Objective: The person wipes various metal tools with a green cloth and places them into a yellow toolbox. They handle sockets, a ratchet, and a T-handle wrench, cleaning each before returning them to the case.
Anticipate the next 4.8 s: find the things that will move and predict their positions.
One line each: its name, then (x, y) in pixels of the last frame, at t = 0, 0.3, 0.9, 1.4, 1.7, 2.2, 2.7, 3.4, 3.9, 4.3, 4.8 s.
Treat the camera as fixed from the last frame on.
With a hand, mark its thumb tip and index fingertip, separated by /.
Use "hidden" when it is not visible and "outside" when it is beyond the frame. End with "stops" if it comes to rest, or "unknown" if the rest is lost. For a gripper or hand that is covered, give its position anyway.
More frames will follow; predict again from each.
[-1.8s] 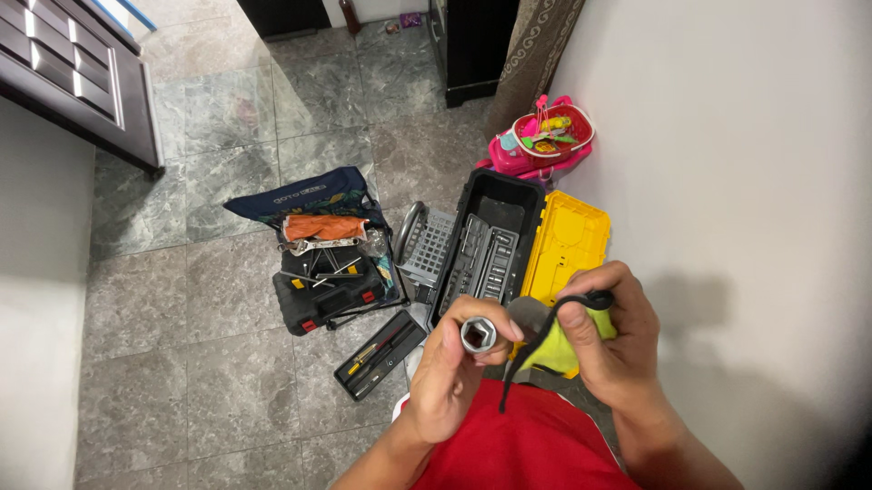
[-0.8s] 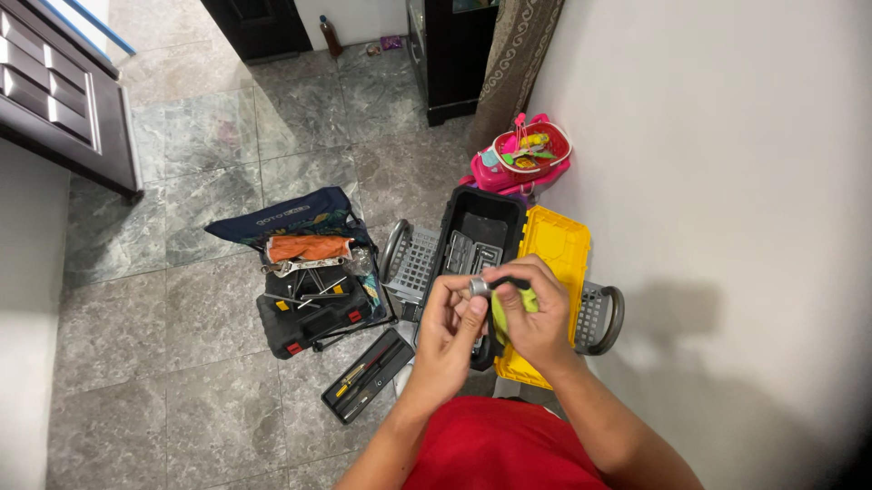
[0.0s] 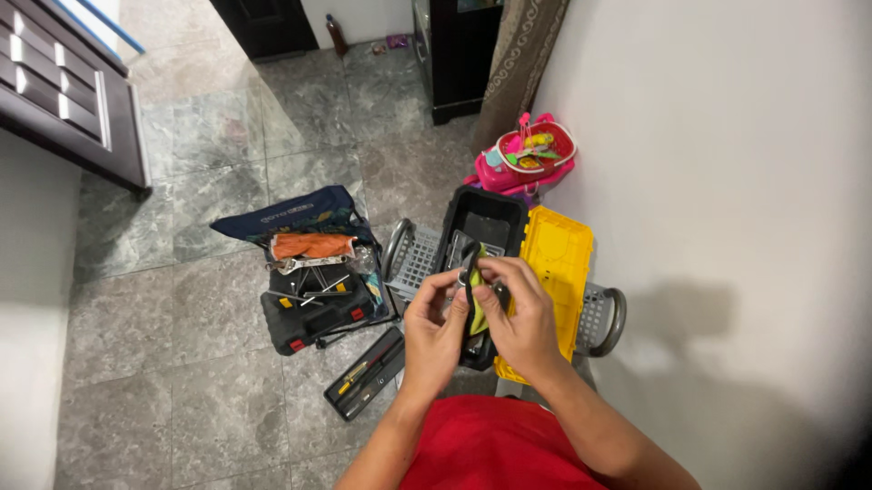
green and gray cloth: (477, 295) (485, 280) (469, 300) (485, 305) (487, 301) (479, 302) (489, 318) (499, 300) (496, 297) (506, 286) (515, 288)
chrome socket: (459, 282) hidden hidden hidden hidden hidden (471, 277) (473, 281) (466, 275) (481, 283) (489, 290)
left hand: (467, 293)/(467, 272) (478, 303)/(449, 261) (464, 282)/(465, 265) (483, 292)/(483, 282) (492, 286)/(468, 257) (473, 274)/(475, 269) (474, 288)/(476, 280) (478, 290)/(477, 283) (473, 290)/(479, 277) (487, 294)/(489, 283) (495, 301)/(492, 285)
right hand: (478, 290)/(488, 269) (515, 257)/(499, 249) (483, 281)/(483, 270) (504, 266)/(497, 271) (507, 264)/(501, 281) (482, 293)/(476, 270) (494, 281)/(491, 270) (486, 276)/(491, 267) (485, 273)/(492, 266) (492, 269)/(500, 265) (499, 273)/(509, 268)

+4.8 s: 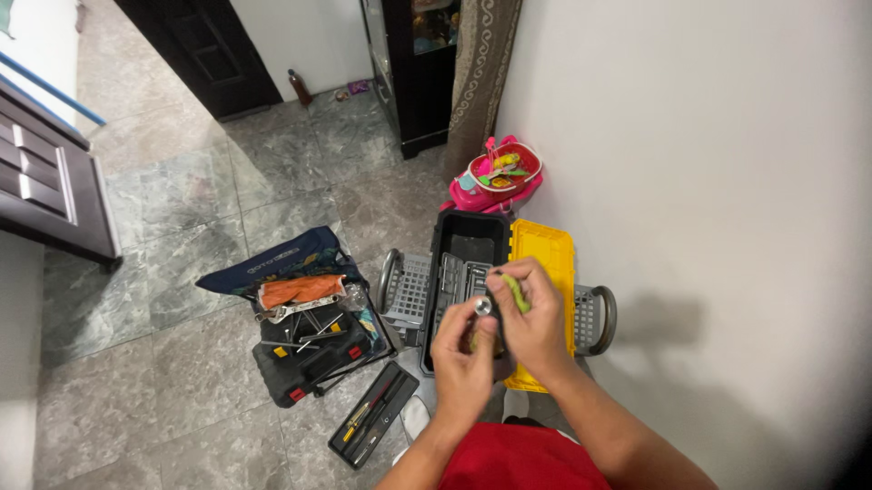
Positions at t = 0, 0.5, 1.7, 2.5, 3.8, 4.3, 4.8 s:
green and gray cloth: (507, 301) (507, 309) (512, 291) (528, 291) (522, 308) (519, 319) (507, 308)
chrome socket: (482, 306) (476, 293) (484, 294) (496, 295) (498, 289) (498, 281) (484, 283)
left hand: (489, 316)/(484, 301) (486, 305)/(489, 289) (489, 307)/(493, 293) (502, 305)/(505, 289) (503, 294)/(511, 289) (500, 291)/(511, 277) (484, 292)/(500, 270)
right hand: (489, 288)/(498, 282) (494, 285)/(504, 281) (490, 279)/(504, 274) (504, 280)/(518, 275) (511, 278)/(524, 274) (513, 287)/(529, 280) (507, 284)/(516, 272)

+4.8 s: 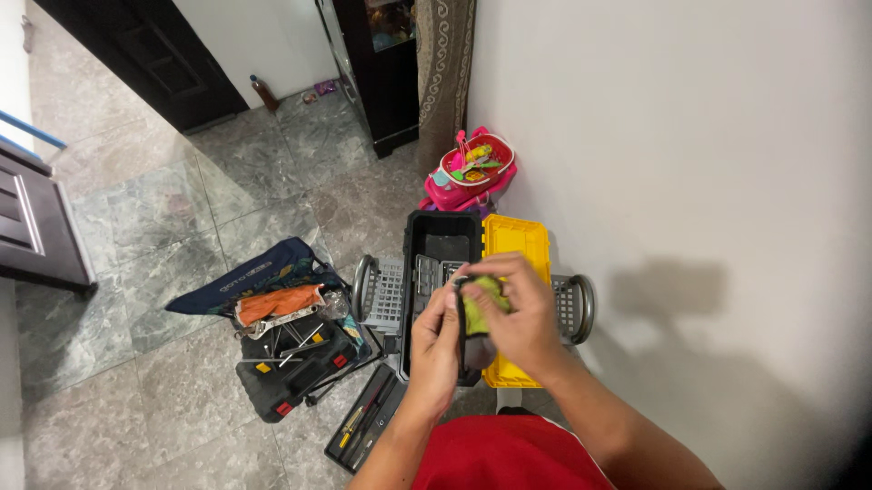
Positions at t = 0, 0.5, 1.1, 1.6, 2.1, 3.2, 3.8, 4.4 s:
green and gray cloth: (478, 309) (476, 298) (474, 300) (459, 326) (470, 303) (446, 331) (404, 342) (372, 343)
chrome socket: (454, 284) (451, 290) (443, 300) (435, 298) (438, 297) (419, 312) (385, 347) (353, 339)
left hand: (453, 294)/(469, 269) (453, 305)/(453, 290) (436, 307)/(452, 298) (417, 308)/(445, 300) (420, 301)/(446, 295) (419, 321)/(437, 309) (384, 366)/(399, 347) (345, 355)/(357, 334)
right hand: (476, 284)/(485, 271) (460, 289)/(468, 276) (453, 287)/(469, 280) (440, 302)/(450, 291) (447, 294)/(459, 284) (422, 320)/(438, 308) (388, 338)/(400, 333) (354, 331)/(367, 328)

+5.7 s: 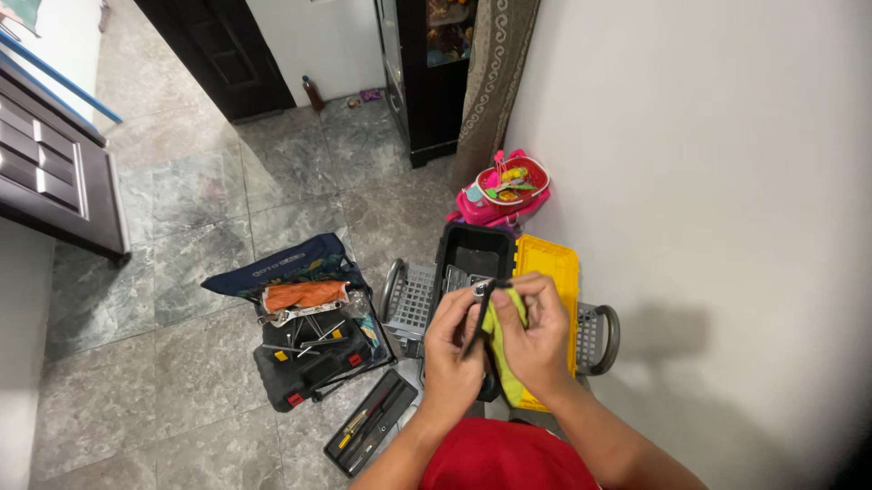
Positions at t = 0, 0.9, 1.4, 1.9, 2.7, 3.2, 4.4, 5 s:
green and gray cloth: (503, 331) (490, 312) (490, 310) (501, 298) (584, 380) (552, 407) (525, 401) (522, 396)
chrome socket: (481, 290) hidden hidden (475, 292) (455, 288) (474, 321) (484, 318) (484, 318)
left hand: (482, 310)/(490, 287) (467, 309)/(468, 280) (469, 308)/(471, 284) (485, 310)/(479, 277) (461, 291)/(451, 282) (483, 319)/(474, 316) (477, 318)/(471, 322) (473, 305)/(468, 308)
right hand: (496, 299)/(508, 296) (475, 288)/(490, 282) (476, 290)/(493, 284) (486, 291)/(496, 281) (568, 364)/(570, 359) (536, 392)/(543, 394) (505, 376)/(511, 380) (512, 372)/(513, 378)

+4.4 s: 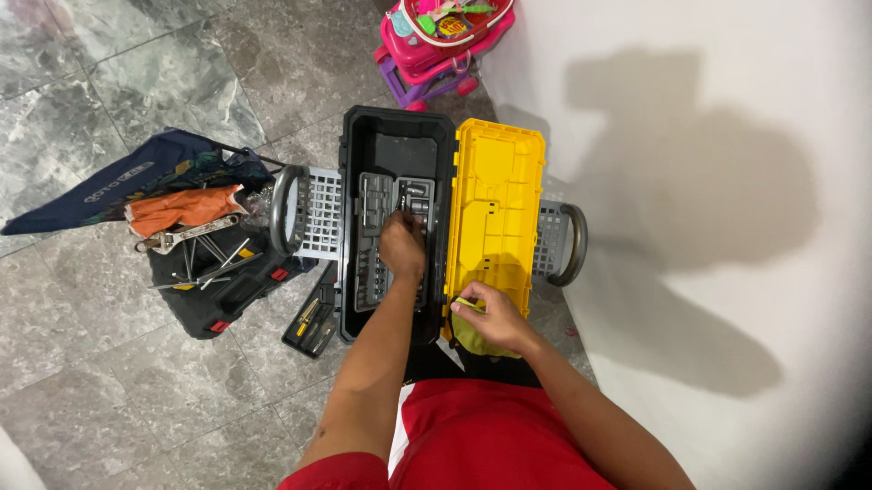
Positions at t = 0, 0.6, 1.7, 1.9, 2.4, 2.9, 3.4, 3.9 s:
green and gray cloth: (477, 331) (473, 323) (340, 450) (305, 486) outside outside outside outside
chrome socket: hidden (407, 212) (330, 454) (324, 454) (309, 456) (293, 458) hidden hidden
left hand: (418, 218)/(411, 223) (409, 208)/(404, 213) (311, 471)/(329, 418) outside/(294, 427) (226, 485)/(259, 451) (284, 475)/(289, 447) (317, 472)/(311, 441) (313, 485)/(300, 461)
right hand: (453, 306)/(461, 304) (462, 299)/(463, 300) (329, 456)/(315, 444) outside/(291, 473) outside/(245, 486) outside/(314, 475) outside outside

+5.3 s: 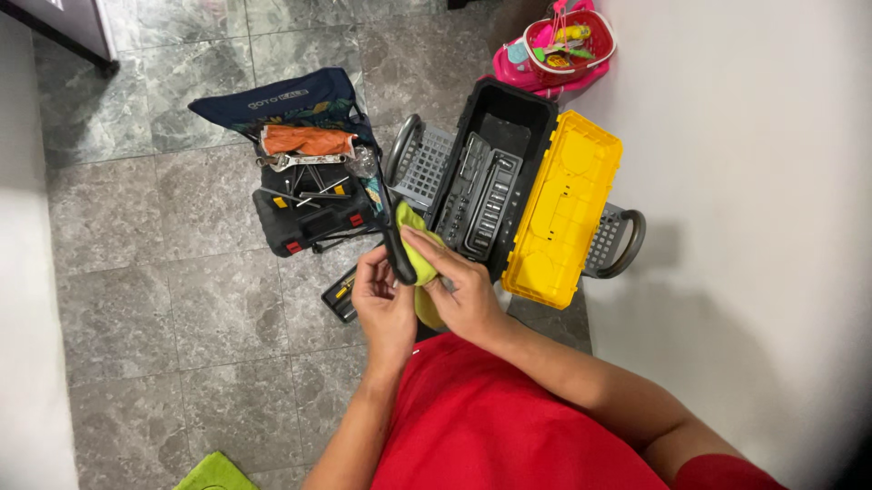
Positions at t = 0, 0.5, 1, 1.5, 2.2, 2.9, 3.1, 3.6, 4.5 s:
green and gray cloth: (416, 255) (420, 262) (468, 245) (460, 249) (455, 246) (508, 266) (524, 267) (531, 264) (528, 259)
chrome socket: hidden hidden (409, 238) (421, 239) (433, 241) (523, 228) (550, 240) (552, 248) (547, 239)
left hand: (411, 264)/(396, 247) (397, 263)/(393, 251) (412, 251)/(395, 228) (424, 252)/(414, 235) (436, 248)/(426, 236) (497, 218)/(494, 216) (498, 190)/(495, 186) (493, 179)/(490, 180) (492, 192)/(492, 193)
right hand: (420, 271)/(409, 243) (432, 271)/(414, 243) (487, 216)/(475, 212) (462, 258)/(446, 228) (450, 245)/(444, 217) (538, 224)/(521, 226) (567, 235)/(549, 237) (569, 242)/(552, 248) (563, 234)/(546, 240)

